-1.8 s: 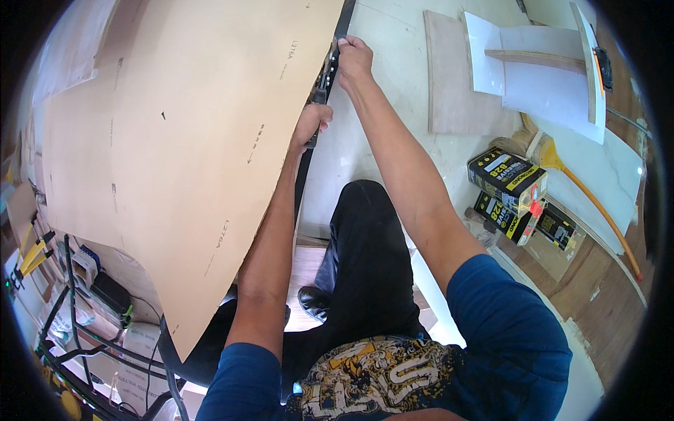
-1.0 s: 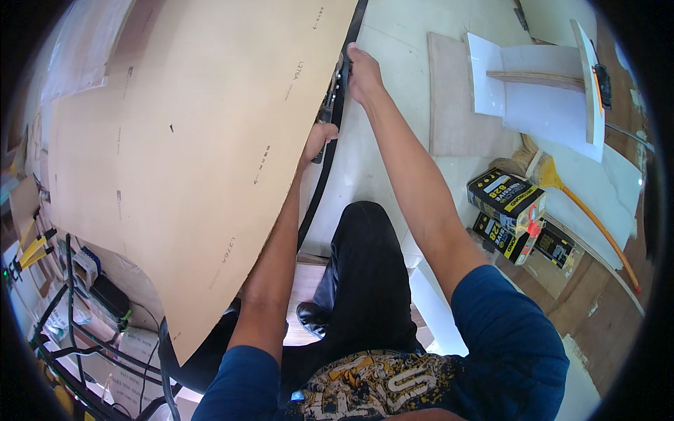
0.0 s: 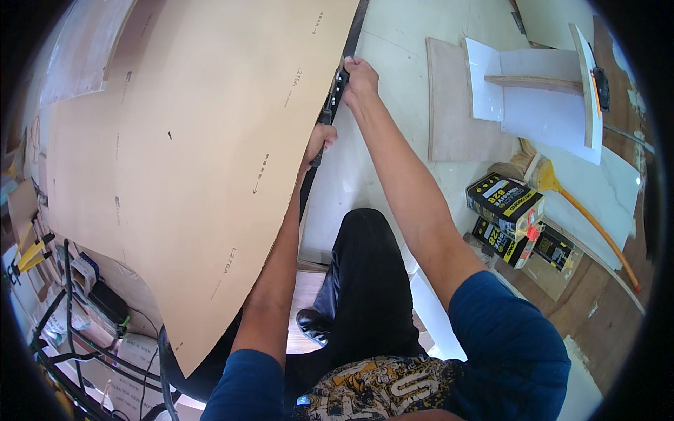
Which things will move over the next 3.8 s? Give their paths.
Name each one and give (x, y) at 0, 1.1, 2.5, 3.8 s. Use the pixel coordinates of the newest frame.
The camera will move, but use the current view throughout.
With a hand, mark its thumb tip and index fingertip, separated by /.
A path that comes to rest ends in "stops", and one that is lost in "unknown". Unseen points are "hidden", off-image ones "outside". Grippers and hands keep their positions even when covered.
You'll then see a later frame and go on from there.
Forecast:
black and yellow tin snips: (329, 112) (319, 96) (305, 135) (327, 118)
long black edge strip: (315, 163) (331, 124) (337, 70) (333, 150)
left hand: (332, 133)/(324, 134) (323, 112)/(325, 115) (306, 158)/(309, 154) (328, 143)/(322, 128)
right hand: (345, 56)/(346, 54) (345, 67)/(347, 66) (363, 134)/(400, 108) (354, 58)/(354, 58)

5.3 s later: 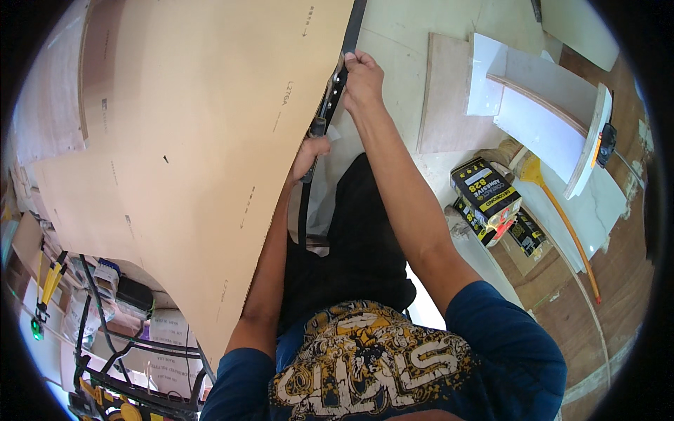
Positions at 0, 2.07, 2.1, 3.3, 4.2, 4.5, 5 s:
black and yellow tin snips: (320, 121) (326, 111) (326, 112) (330, 104) (332, 93) stops
long black edge strip: (324, 124) (341, 113) (340, 113) (339, 96) (344, 91) stops
left hand: (321, 148)/(315, 134) (328, 138)/(322, 120) (329, 139)/(323, 122) (336, 124)/(328, 106) (336, 119)/(327, 96) (328, 117)/(321, 100) (332, 116)/(328, 99)
right hand: (346, 52)/(345, 50) (355, 32)/(348, 36) (355, 33)/(348, 37) (355, 31)/(346, 35) (354, 24)/(349, 27) (357, 17)/(348, 17) (358, 16)/(350, 16)

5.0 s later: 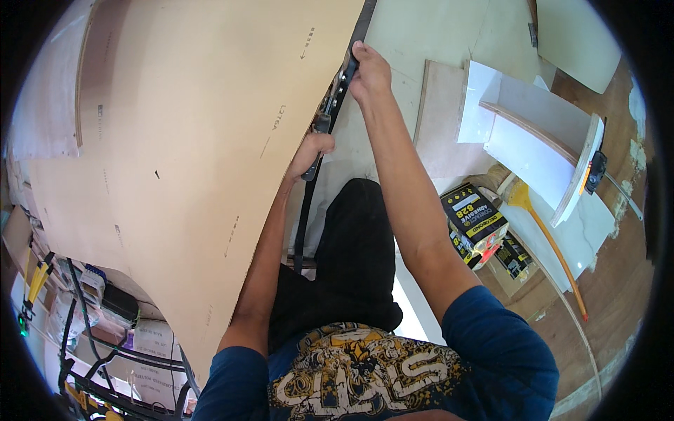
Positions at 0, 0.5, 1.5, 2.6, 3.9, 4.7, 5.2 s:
black and yellow tin snips: (323, 119) (321, 119) (323, 107) (330, 100) (337, 97) (336, 87) (337, 81)
long black edge strip: (334, 114) (332, 115) (334, 105) (345, 98) (344, 94) (344, 87) (344, 80)
left hand: (325, 143)/(321, 125) (326, 145)/(321, 126) (325, 129)/(320, 107) (330, 125)/(322, 107) (341, 120)/(336, 102) (346, 108)/(338, 94) (342, 105)/(338, 93)
right hand: (357, 41)/(349, 40) (354, 42)/(347, 40) (354, 42)/(349, 39) (363, 31)/(356, 32) stops

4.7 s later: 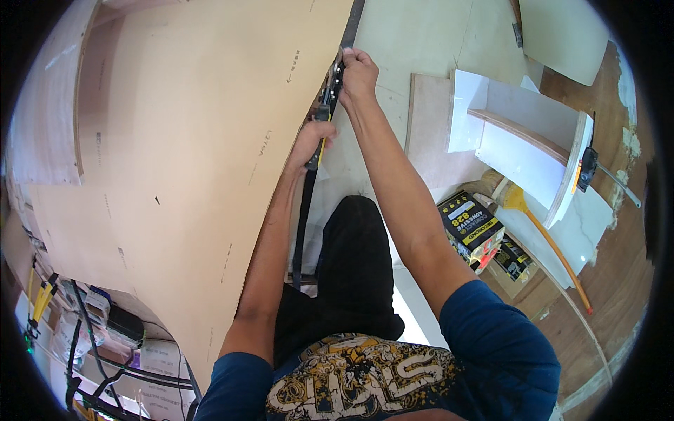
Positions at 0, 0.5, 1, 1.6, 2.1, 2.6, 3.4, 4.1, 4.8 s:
black and yellow tin snips: (323, 109) (324, 103) (322, 104) (324, 96) (322, 97) (323, 89) (326, 83) (330, 82) (331, 76)
long black edge strip: (332, 107) (332, 101) (334, 102) (333, 90) (333, 94) (341, 83) (337, 80) (338, 77) (340, 72)
left hand: (334, 130)/(326, 116) (330, 127)/(326, 114) (332, 126)/(325, 116) (325, 122)/(316, 97) (327, 119)/(319, 103) (320, 111)/(310, 92) (330, 105)/(324, 93) (332, 104)/(319, 99) (338, 95)/(328, 93)
right hand: (345, 48)/(339, 50) (343, 50)/(340, 50) (348, 30)/(344, 30) (353, 22)/(348, 20) (354, 21)/(353, 18) (352, 19)/(350, 16) (351, 23)/(349, 19) (355, 12)/(352, 12) (355, 13)/(353, 11)

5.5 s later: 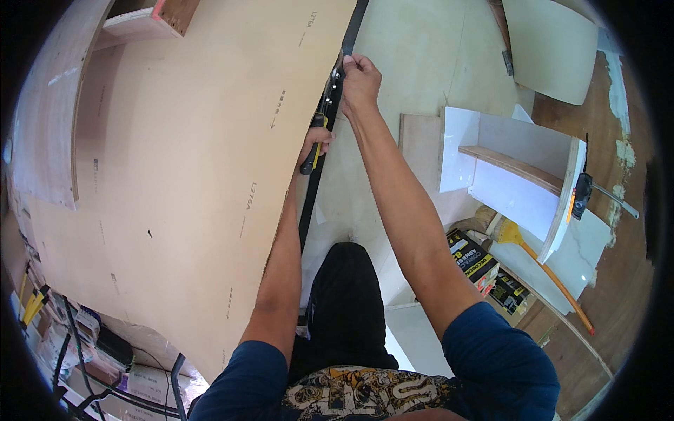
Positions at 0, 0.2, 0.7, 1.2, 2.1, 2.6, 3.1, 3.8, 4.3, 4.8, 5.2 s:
black and yellow tin snips: (320, 117) (324, 110) (325, 111) (325, 108) (327, 102) (323, 101) (328, 90) (325, 88) (325, 88) (317, 89) (321, 95)
long black edge strip: (332, 114) (334, 107) (333, 105) (334, 104) (338, 97) (337, 96) (335, 84) (333, 81) (333, 85) stops
left hand: (332, 134)/(322, 128) (332, 129)/(324, 119) (330, 131)/(323, 121) (330, 128)/(324, 126) (336, 124)/(335, 127) (338, 122)/(332, 123) (336, 109)/(326, 114) (331, 108)/(327, 110) (335, 107)/(328, 104) (325, 106)/(315, 108) (333, 113)/(328, 110)
right hand: (345, 57)/(343, 55) (345, 56)/(345, 55) (346, 44)/(344, 43) (346, 43)/(345, 42) (348, 43)/(343, 45) (346, 37)/(342, 39) (351, 23)/(347, 24) (350, 21)/(346, 23) (349, 28)/(346, 28) (354, 21)/(346, 23) (349, 25)/(339, 28)

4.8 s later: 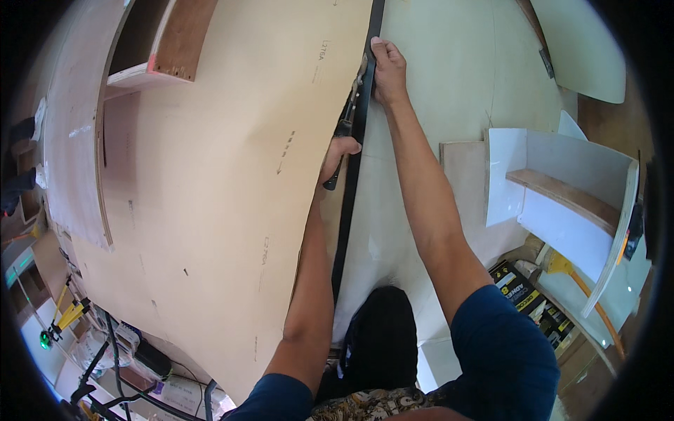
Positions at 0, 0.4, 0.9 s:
left hand: (355, 142)/(344, 145) (365, 150)/(359, 146) (363, 152)/(355, 148)

